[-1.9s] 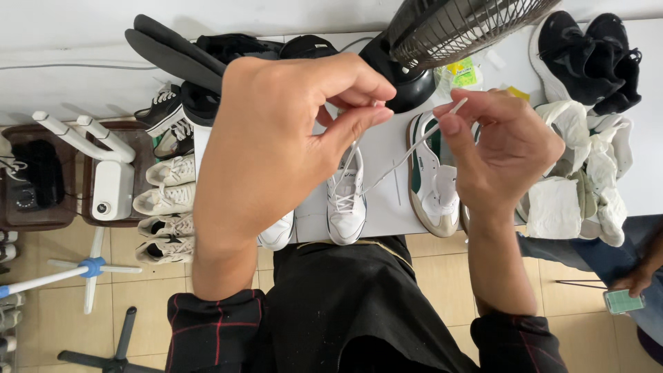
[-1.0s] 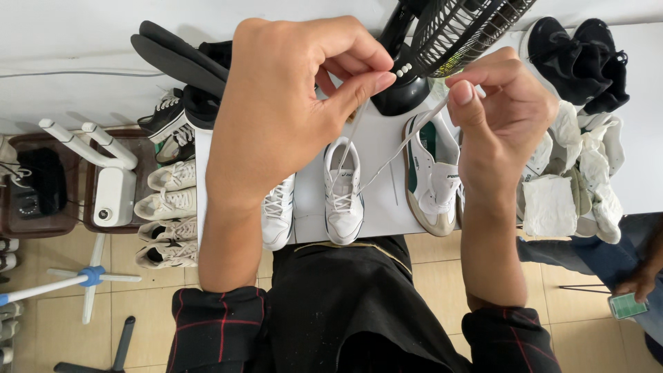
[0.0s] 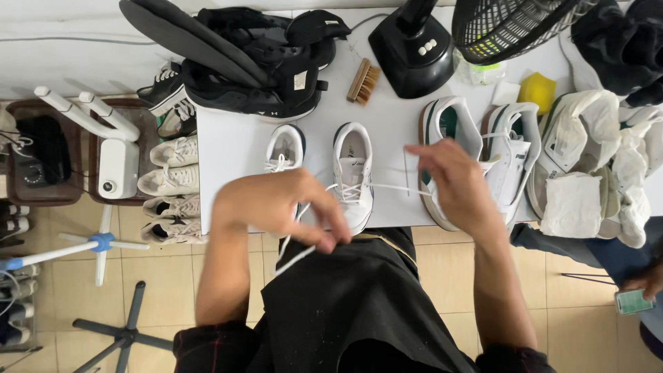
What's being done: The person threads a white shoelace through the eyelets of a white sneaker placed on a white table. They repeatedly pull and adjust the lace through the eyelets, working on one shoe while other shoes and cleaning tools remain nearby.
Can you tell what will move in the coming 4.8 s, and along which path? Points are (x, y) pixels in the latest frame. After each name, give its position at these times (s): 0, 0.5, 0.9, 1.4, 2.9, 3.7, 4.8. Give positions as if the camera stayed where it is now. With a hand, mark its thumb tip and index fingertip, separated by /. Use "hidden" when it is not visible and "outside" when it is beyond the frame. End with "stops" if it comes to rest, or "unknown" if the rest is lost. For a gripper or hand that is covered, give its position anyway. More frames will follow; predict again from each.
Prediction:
white shoelace: (352, 190) (347, 193) (345, 190) (328, 184) (346, 185) (345, 184) (348, 179)
left hand: (341, 235)/(351, 228) (354, 169)/(350, 160) (354, 166)/(349, 157) (360, 162)/(358, 155) (334, 193)/(331, 187) (341, 188)/(334, 180) (342, 180)/(326, 186)
right hand: (429, 160)/(408, 150) (364, 186)/(362, 185) (357, 182)/(356, 184) (334, 192)/(337, 195) (361, 184)/(362, 179) (345, 154)/(343, 146) (480, 160)/(468, 173)

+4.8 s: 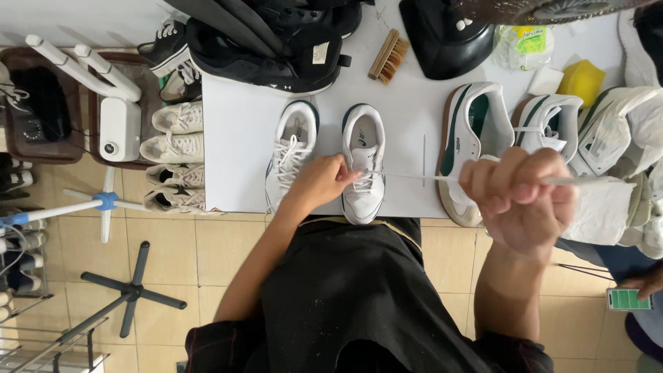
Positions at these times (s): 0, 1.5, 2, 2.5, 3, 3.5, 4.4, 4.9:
white shoelace: (369, 177) (343, 166) (356, 172) (358, 167) (360, 167) (362, 164) (409, 197) (380, 181)
white sneaker with navy trim: (363, 164) (364, 159) (364, 160) (366, 158) (366, 158) (369, 154) (372, 146) (372, 146)
left hand: (358, 171)/(339, 177) (267, 216)/(267, 221) (347, 162)/(345, 169) (351, 165)/(346, 161) (347, 161)/(347, 162) (344, 174)/(338, 178) (391, 199)/(386, 194) (357, 200)/(355, 195)
right hand: (537, 185)/(518, 198) (368, 146)/(370, 149) (356, 165)/(361, 162) (361, 162)/(361, 160) (364, 152)/(364, 147) (360, 147)/(364, 145) (483, 237)/(479, 246) (466, 175)/(474, 172)

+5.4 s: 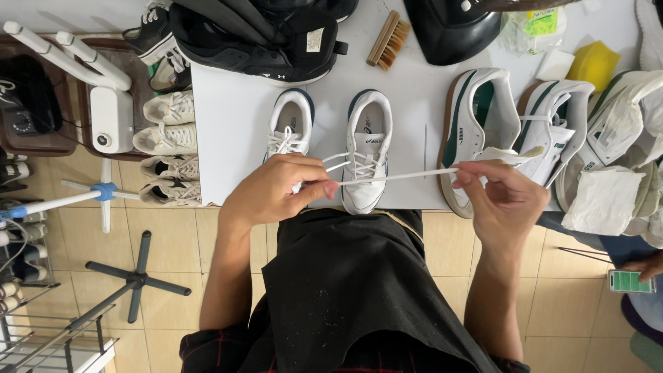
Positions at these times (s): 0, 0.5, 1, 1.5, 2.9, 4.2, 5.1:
white shoelace: (369, 177) (374, 168) (365, 166) (368, 158) (366, 163) (356, 160) (354, 157)
white sneaker with navy trim: (366, 152) (366, 152) (368, 148) (370, 149) (362, 137) stops
left hand: (335, 186)/(325, 199) (378, 173)/(379, 169) (356, 156)/(354, 160) (371, 167)/(374, 132) (358, 163)/(355, 152) (350, 151)/(347, 147) (334, 149)/(338, 141)
right hand: (456, 170)/(462, 165) (380, 168)/(378, 165) (371, 139)/(374, 135) (378, 132)/(379, 137) (382, 161)/(388, 162) (370, 156)/(373, 158) (374, 156)/(376, 162)

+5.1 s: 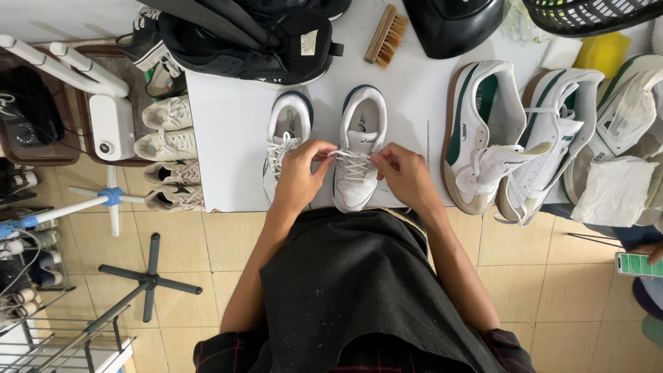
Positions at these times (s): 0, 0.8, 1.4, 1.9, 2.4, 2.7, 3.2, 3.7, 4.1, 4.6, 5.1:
white shoelace: (354, 163) (358, 163) (360, 164) (351, 167) (351, 168) (351, 168) (351, 168) (354, 166) (370, 174) (353, 175) (348, 162)
left hand: (334, 156)/(337, 147) (343, 161)/(343, 150) (347, 161)/(351, 154) (336, 162)/(333, 168) (335, 174)/(334, 168) (334, 170)/(335, 156) (338, 169)/(341, 155) (366, 148)/(371, 126) (377, 146)/(381, 130) (362, 231)/(360, 212) (313, 177)/(307, 184)
right hand: (374, 160)/(377, 166) (385, 167)/(386, 165) (379, 167)/(380, 160) (367, 161)/(374, 160) (368, 160)/(374, 164) (366, 163)/(372, 164) (366, 162)/(372, 162) (369, 159)/(375, 161) (414, 234)/(420, 245) (393, 236)/(400, 240) (385, 146)/(377, 144)

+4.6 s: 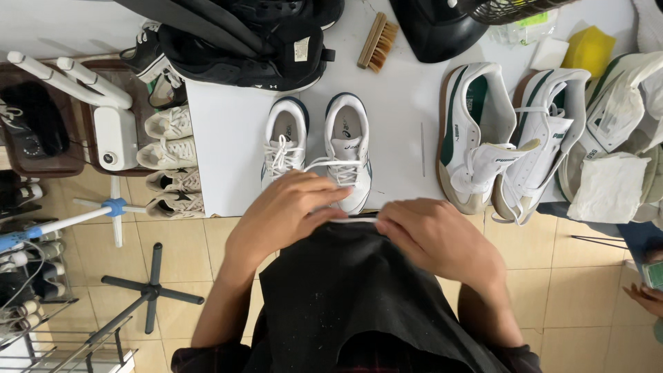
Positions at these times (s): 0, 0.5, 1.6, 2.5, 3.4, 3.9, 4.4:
white shoelace: (344, 172) (340, 161) (348, 175) (354, 168) (361, 165) (366, 168) (364, 172)
white sneaker with navy trim: (347, 153) (347, 153) (351, 153) (353, 156) (354, 151) (363, 152) (366, 161)
left hand: (353, 225)/(352, 208) (307, 176)/(301, 183) (360, 152)/(352, 157) (358, 150)/(365, 141) (370, 145)/(373, 124) (360, 159)/(341, 152) (311, 168)/(320, 163)
right hand: (384, 230)/(391, 234) (377, 145)/(369, 144) (366, 158)/(372, 160) (372, 162)/(379, 166) (377, 158)/(378, 162) (386, 165)/(386, 169) (397, 174)/(397, 178)

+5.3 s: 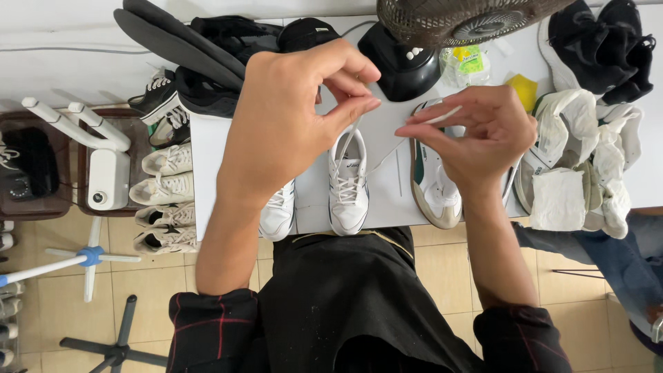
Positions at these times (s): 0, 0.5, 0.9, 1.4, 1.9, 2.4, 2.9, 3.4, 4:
white shoelace: (350, 182) (345, 179) (344, 185) (344, 189) (346, 190) (351, 184) (347, 184) (340, 173) (374, 156)
left hand: (378, 100)/(370, 86) (365, 123)/(346, 120) (335, 193)/(331, 191) (363, 165)/(349, 159) (366, 178)/(347, 167) (344, 174)/(333, 167) (332, 178)/(330, 176) (300, 183)/(301, 191) (344, 112)/(336, 137)
right hand: (395, 124)/(447, 107) (413, 91)/(426, 97) (362, 189)/(361, 182) (362, 186)/(360, 186) (363, 185)/(363, 184) (372, 159)/(367, 155) (343, 160)/(356, 171) (352, 168)/(357, 149) (424, 172)/(406, 174)

